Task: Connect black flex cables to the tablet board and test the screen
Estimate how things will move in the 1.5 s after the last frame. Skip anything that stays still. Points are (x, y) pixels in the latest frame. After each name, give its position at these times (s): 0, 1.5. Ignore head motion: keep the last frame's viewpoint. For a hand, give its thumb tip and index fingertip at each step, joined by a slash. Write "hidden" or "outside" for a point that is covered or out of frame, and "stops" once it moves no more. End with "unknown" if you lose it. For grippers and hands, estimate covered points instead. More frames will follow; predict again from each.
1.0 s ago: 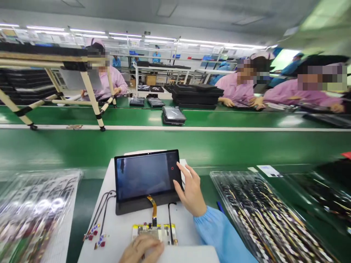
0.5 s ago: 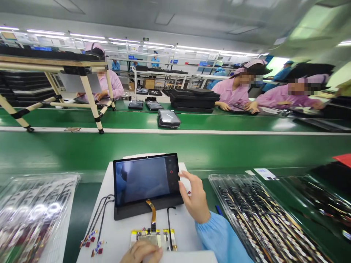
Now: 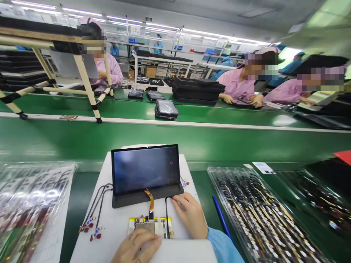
left hand: (153, 261)/(162, 236) (153, 250)/(162, 240)
right hand: (175, 196)/(172, 198) (183, 207)/(178, 202)

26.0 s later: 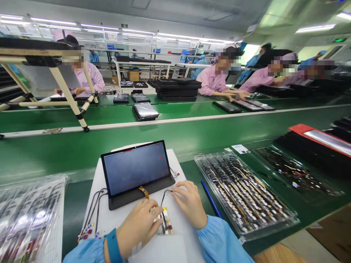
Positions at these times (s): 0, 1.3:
left hand: (158, 216)/(164, 211) (154, 232)/(161, 209)

